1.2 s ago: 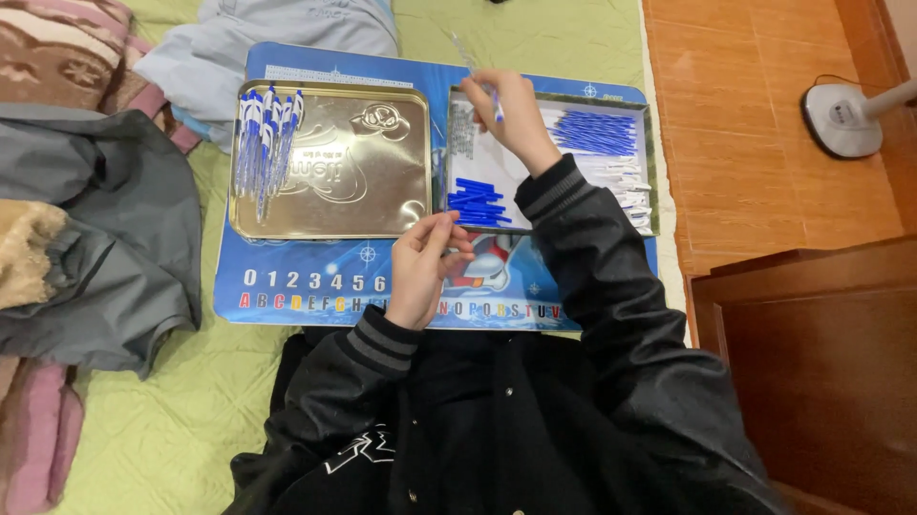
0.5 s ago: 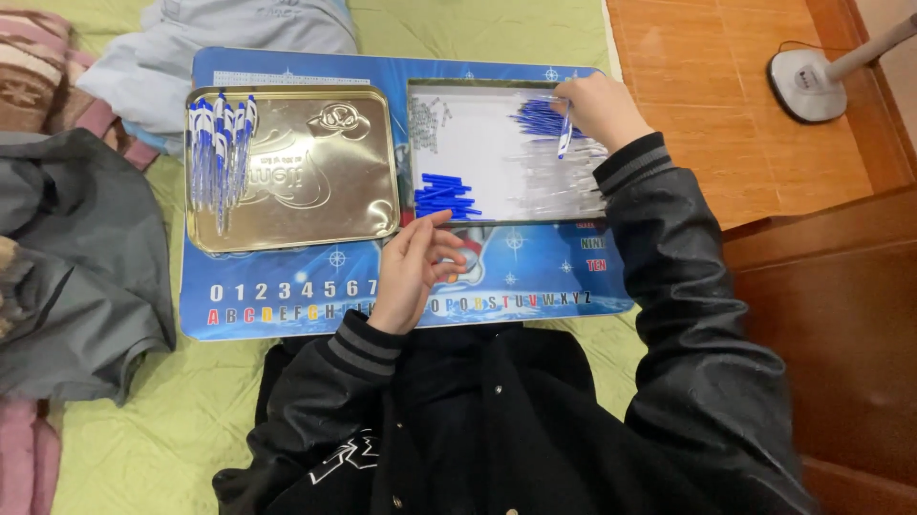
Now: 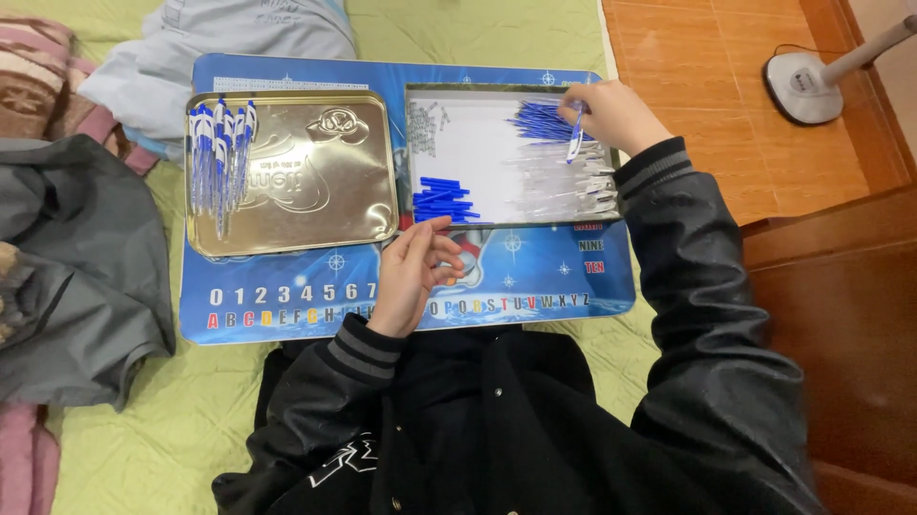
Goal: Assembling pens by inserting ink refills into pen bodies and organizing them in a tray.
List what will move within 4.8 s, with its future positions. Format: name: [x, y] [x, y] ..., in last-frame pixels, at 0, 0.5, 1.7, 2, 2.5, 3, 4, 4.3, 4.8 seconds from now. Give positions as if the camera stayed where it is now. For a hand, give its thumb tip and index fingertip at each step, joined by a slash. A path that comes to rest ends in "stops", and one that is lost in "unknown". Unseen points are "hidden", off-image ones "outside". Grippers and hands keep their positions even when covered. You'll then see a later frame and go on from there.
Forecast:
blue and white pen: [576, 134] [594, 179] [577, 174] [576, 174] [572, 183] [508, 241] [498, 262] [499, 261] [481, 260]
blue and white pen with clear barrel: hidden hidden [241, 149] [243, 146] [257, 155] [435, 237] [421, 187] [427, 189] [429, 206]
left hand: [429, 227]/[451, 220] [428, 228]/[452, 220] [283, 181]/[273, 182] [271, 175]/[263, 177] [253, 179]/[251, 166] [419, 253]/[429, 220] [410, 191]/[397, 175] [410, 194]/[394, 178] [445, 210]/[435, 199]
right hand: [561, 113]/[567, 111] [574, 173]/[578, 166] [555, 169]/[548, 159] [555, 170]/[546, 158] [549, 177]/[540, 166] [458, 211]/[452, 211] [439, 212]/[441, 197] [435, 208]/[435, 198] [439, 216]/[425, 192]

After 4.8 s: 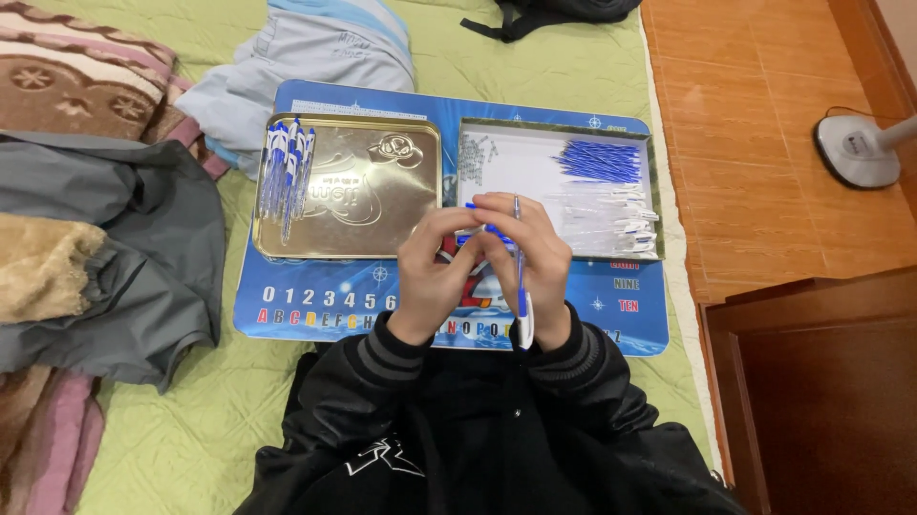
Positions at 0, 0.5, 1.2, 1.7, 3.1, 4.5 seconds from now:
blue and white pen: [521, 275] [500, 271] [508, 288] [526, 229] [506, 145] [628, 183]
blue and white pen with clear barrel: [477, 222] [415, 200] [417, 187] [494, 154] [493, 149] [637, 159]
thin blue ink refill: hidden hidden hidden [470, 209] [438, 197] [596, 155]
left hand: [489, 229]/[482, 217] [422, 205]/[420, 193] [379, 196]/[367, 180] [465, 224]/[468, 213] [431, 217]/[438, 208] [443, 219]/[454, 208]
right hand: [487, 230]/[476, 208] [470, 230]/[469, 226] [461, 247]/[454, 240] [480, 174]/[465, 166] [490, 147]/[495, 147] [607, 167]/[608, 166]

